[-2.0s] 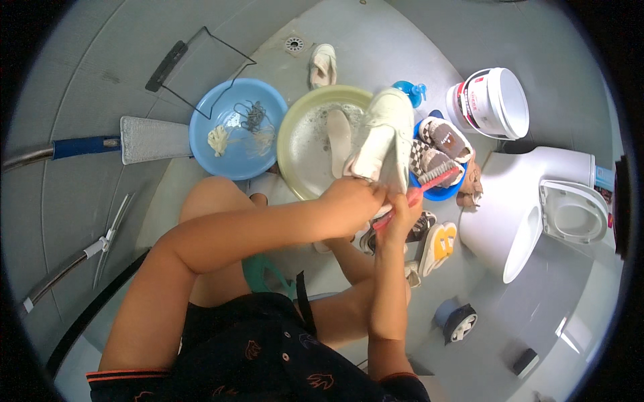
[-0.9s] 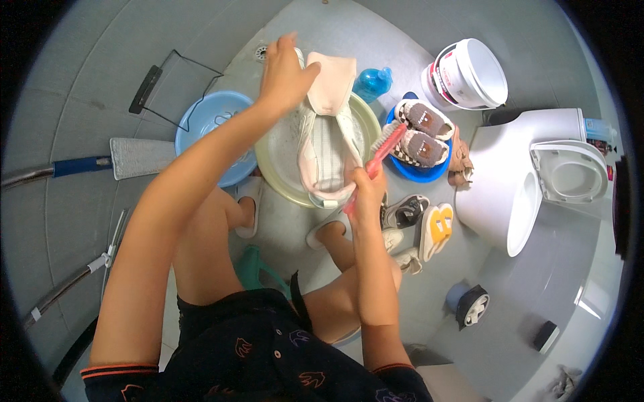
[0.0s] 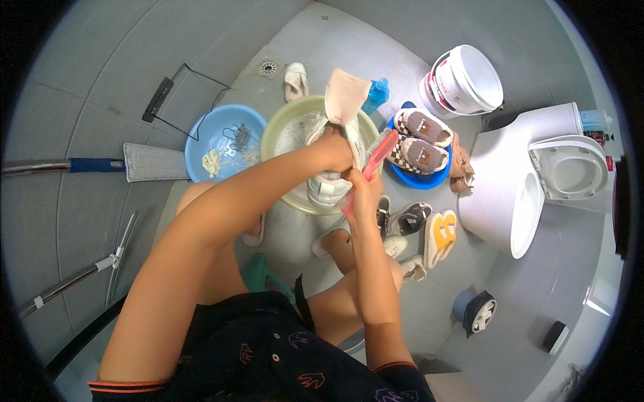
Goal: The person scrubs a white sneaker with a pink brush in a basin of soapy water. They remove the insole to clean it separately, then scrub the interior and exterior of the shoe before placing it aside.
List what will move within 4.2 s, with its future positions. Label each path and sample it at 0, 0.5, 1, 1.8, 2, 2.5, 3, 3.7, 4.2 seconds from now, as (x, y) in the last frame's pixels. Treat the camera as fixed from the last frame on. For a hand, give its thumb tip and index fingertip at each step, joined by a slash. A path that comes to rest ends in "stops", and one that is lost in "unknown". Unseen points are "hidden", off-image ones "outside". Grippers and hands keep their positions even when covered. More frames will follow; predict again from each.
white sneaker with pink lining: (335, 143) (337, 143) (345, 134) (344, 136) (342, 138) (344, 140) (312, 140) (267, 81) (265, 84)
pink scrub brush: (369, 171) (367, 165) (377, 167) (378, 170) (380, 169) (375, 167) (364, 166) (374, 187) (386, 196)
left hand: (347, 171)/(345, 152) (342, 146)/(340, 134) (339, 161)/(345, 154) (319, 179)/(351, 137) (320, 183)/(347, 140) (311, 126)/(299, 118) (294, 129)/(289, 131) (252, 78)/(249, 73) (295, 102)/(295, 102)
right hand: (350, 173)/(354, 159) (347, 168)/(352, 156) (356, 169)/(362, 154) (359, 172)/(365, 156) (358, 174)/(365, 158) (355, 169)/(361, 162) (342, 159)/(349, 156) (356, 189)/(362, 187) (370, 201)/(378, 204)

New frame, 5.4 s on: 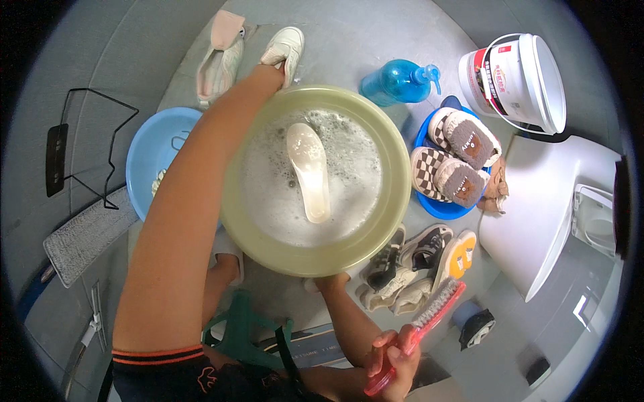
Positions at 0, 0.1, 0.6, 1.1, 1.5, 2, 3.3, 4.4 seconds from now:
pink scrub brush: (416, 334) (415, 333) (410, 334) (411, 334) (410, 333) (410, 333) (399, 324) (399, 325)
right hand: (389, 347)/(400, 346) (388, 347)/(399, 346) (386, 347)/(394, 344) (386, 348)/(391, 343) (384, 348)/(389, 344) (384, 347)/(390, 344) (375, 336)/(380, 332) (377, 338)/(384, 335)

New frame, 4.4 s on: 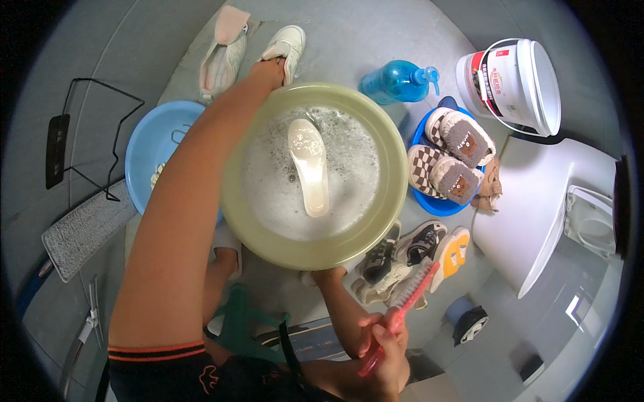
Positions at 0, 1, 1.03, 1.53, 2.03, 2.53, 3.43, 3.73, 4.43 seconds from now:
pink scrub brush: (399, 315) (392, 317) (393, 316) (390, 312) (388, 311) stops
left hand: (283, 75)/(281, 61) (275, 84)/(276, 79) (277, 86)/(279, 79) (271, 94)/(281, 74) (264, 75)/(262, 70) (258, 68)/(257, 67) (283, 60)/(272, 63) (289, 58)/(277, 63) (273, 80)/(272, 74)
right hand: (378, 327)/(384, 325) (373, 325)/(373, 322) (373, 325)/(373, 322) (370, 323)/(371, 318) (369, 321)/(370, 313) (367, 322)/(368, 314) (367, 322)/(372, 318) (368, 323)/(371, 319) (361, 320)/(362, 314)

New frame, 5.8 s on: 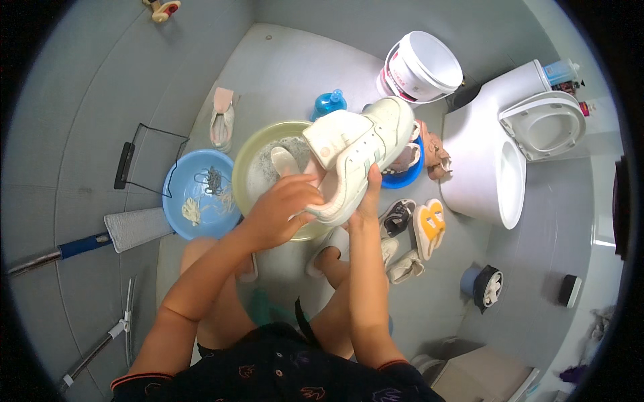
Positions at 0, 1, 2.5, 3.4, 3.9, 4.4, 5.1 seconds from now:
white sneaker with pink lining: (357, 156) (322, 162) (330, 157) (385, 149) (402, 159) (354, 155) (328, 159)
pink scrub brush: hidden (356, 166) (373, 162) (425, 172) (445, 174) (408, 154) (367, 151)
white insole: hidden hidden hidden (297, 152) (274, 167) (263, 175) (263, 175)
left hand: (308, 209)/(318, 199) (305, 188)/(310, 171) (315, 178)/(319, 159) (272, 153)/(272, 142) (273, 155)/(267, 148) (302, 146)/(320, 150) (318, 214)/(312, 191)
right hand: (375, 166)/(351, 147) (327, 167)/(335, 151) (334, 170)/(349, 147) (384, 169)/(401, 153) (420, 172)/(411, 154) (387, 158)/(365, 138) (347, 150)/(336, 143)

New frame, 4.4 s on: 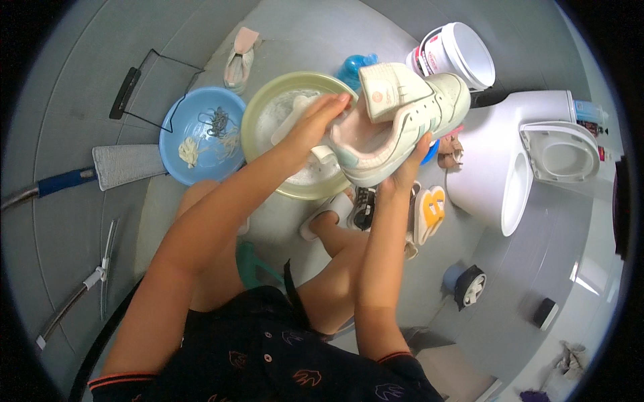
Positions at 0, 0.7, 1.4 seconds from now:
white sneaker with pink lining: (394, 121) (366, 117) (303, 52)
pink scrub brush: (448, 136) (407, 121) (343, 129)
left hand: (344, 97)/(359, 107) (349, 173)/(342, 148) (322, 90)/(311, 88)
right hand: (429, 133)/(406, 108) (387, 114)/(373, 104) (333, 147)/(345, 114)

